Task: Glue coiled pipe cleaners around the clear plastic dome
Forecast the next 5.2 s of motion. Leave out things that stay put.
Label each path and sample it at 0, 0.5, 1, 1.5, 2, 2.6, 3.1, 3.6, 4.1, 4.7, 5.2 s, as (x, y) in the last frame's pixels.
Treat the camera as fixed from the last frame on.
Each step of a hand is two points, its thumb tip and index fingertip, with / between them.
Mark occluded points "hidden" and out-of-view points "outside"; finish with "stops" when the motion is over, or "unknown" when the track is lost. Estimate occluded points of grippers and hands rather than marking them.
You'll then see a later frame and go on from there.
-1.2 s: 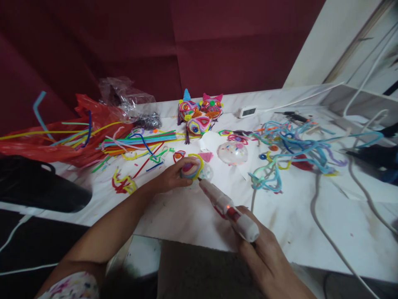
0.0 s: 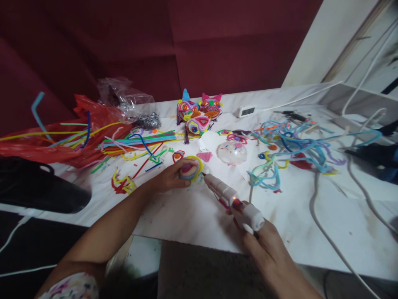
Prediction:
white hot glue gun: (233, 202) (235, 199) (236, 200) (235, 209) (247, 203) (238, 217) stops
plastic dome with colorful pipe cleaner coils: (191, 170) (190, 170) (190, 172) (190, 172) (192, 176) (194, 180) (196, 183) (196, 183) (198, 182) (197, 180) (196, 178)
left hand: (190, 186)/(196, 164) (190, 185)/(195, 164) (189, 186)/(195, 164) (190, 187)/(196, 164) (191, 190)/(197, 166) (193, 194)/(200, 171) (194, 196)/(203, 173) (194, 197)/(203, 172) (194, 196)/(202, 172) (196, 196)/(201, 163) (192, 194)/(196, 163)
right hand: (236, 224)/(222, 218) (236, 218)/(226, 220) (237, 222)/(224, 213) (237, 230)/(225, 217) (254, 222)/(241, 205) (241, 216)/(233, 200) (215, 182)/(214, 187) (217, 179)/(212, 183) (213, 176)/(210, 181) (208, 174)/(199, 168) (208, 171)/(194, 169)

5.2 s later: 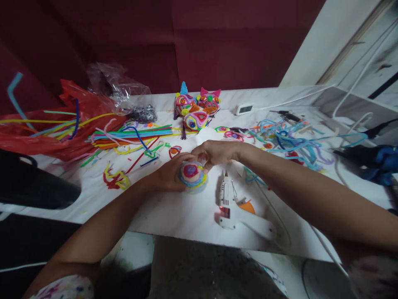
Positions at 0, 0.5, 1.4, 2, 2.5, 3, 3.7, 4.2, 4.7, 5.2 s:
white hot glue gun: (236, 213) (236, 213) (236, 213) (236, 213) (236, 213) (236, 213) (236, 210) (239, 225) (233, 226) (233, 225)
plastic dome with colorful pipe cleaner coils: (193, 174) (191, 177) (192, 177) (191, 177) (192, 176) (191, 177) (190, 174) (185, 168) (184, 171) (184, 172)
left hand: (189, 190)/(194, 159) (182, 190)/(190, 158) (192, 189)/(194, 161) (192, 187)/(193, 160) (192, 188)/(193, 159) (192, 188)/(193, 159) (190, 186)/(190, 153) (189, 182)/(183, 147) (188, 187)/(182, 148) (189, 187)/(182, 147)
right hand: (205, 167)/(191, 165) (205, 177)/(193, 168) (200, 178)/(195, 170) (200, 177)/(193, 183) (206, 174)/(204, 182) (229, 192)/(225, 192) (253, 221)/(234, 202) (246, 240)/(234, 208) (236, 246)/(225, 215) (236, 244)/(225, 217)

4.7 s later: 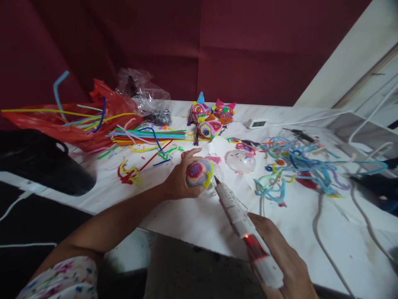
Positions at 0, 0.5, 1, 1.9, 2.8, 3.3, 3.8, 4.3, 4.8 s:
white hot glue gun: (249, 234) (248, 234) (247, 237) (251, 235) (251, 243) (253, 237) (255, 233) (256, 235) (254, 224)
plastic dome with colorful pipe cleaner coils: (200, 174) (200, 175) (200, 174) (201, 175) (201, 176) (202, 177) (203, 179) (204, 180) (204, 182)
left hand: (203, 190)/(200, 152) (203, 191)/(201, 152) (204, 191)/(201, 153) (204, 191)/(203, 155) (204, 192)/(202, 153) (206, 193)/(204, 156) (206, 196)/(207, 161) (205, 196)/(205, 157) (203, 198)/(208, 160)
right hand: (248, 256)/(237, 224) (247, 255)/(237, 226) (246, 257)/(234, 231) (249, 253)/(238, 228) (243, 263)/(237, 229) (252, 257)/(239, 229) (254, 250)/(244, 225) (258, 252)/(249, 220) (257, 236)/(256, 216)

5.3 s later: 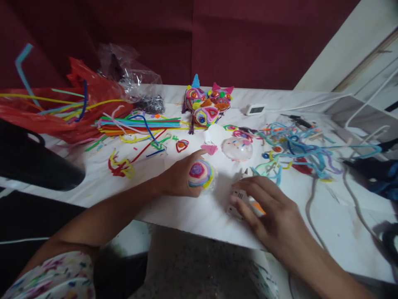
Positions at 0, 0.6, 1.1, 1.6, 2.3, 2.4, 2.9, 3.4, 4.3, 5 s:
left hand: (199, 191)/(205, 151) (200, 191)/(207, 154) (200, 189)/(208, 153) (200, 189)/(208, 154) (201, 189)/(206, 164) (201, 190)/(206, 166) (203, 188)/(206, 166) (188, 189)/(201, 165) (187, 180)/(198, 165) (196, 196)/(203, 170)
right hand: (237, 195)/(229, 190) (218, 177)/(216, 185) (217, 176)/(217, 183) (218, 173)/(216, 179) (210, 175)/(202, 170) (208, 179)/(201, 171) (205, 176)/(198, 169) (204, 176)/(201, 175) (203, 177)/(199, 175) (202, 180)/(198, 178)

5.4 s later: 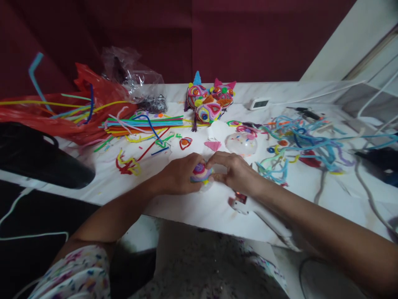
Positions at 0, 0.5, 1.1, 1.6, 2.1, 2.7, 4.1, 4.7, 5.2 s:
plastic dome with colorful pipe cleaner coils: (201, 174) (201, 173) (201, 175) (201, 174) (202, 175) (202, 175) (199, 175) (202, 163) (201, 159)
left hand: (203, 185)/(205, 166) (201, 186)/(205, 165) (199, 187)/(205, 165) (198, 187)/(205, 165) (198, 188)/(206, 165) (197, 187)/(206, 166) (192, 196)/(202, 157) (193, 178)/(201, 145) (191, 160)/(194, 138)
right hand: (208, 175)/(203, 172) (209, 176)/(206, 174) (210, 177)/(203, 172) (209, 173)/(204, 173) (211, 176)/(202, 173) (211, 176)/(202, 173) (275, 209)/(268, 198) (293, 212)/(283, 203) (318, 213)/(307, 208)

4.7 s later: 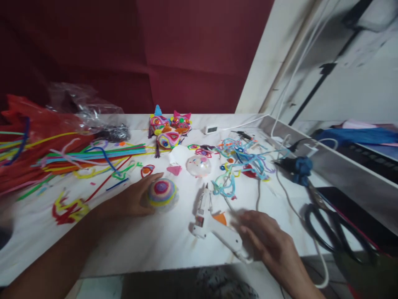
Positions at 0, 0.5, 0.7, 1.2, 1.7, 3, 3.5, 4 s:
tangle of light blue pipe cleaners: (226, 183) (226, 183) (226, 183) (223, 185) (236, 162) (248, 160) stops
single light blue pipe cleaner: hidden hidden hidden hidden hidden hidden (229, 135) (242, 115)
left hand: (154, 212)/(160, 175) (150, 193)/(154, 169) (151, 179)/(153, 172) (148, 179)/(148, 175) (146, 179)/(146, 176) stops
right hand: (245, 226)/(239, 218) (259, 223)/(252, 220) (265, 210)/(258, 214) (230, 168)/(227, 171) (249, 150)/(246, 153) (230, 140)/(232, 136) (222, 134)/(223, 128) (249, 107)/(253, 103)

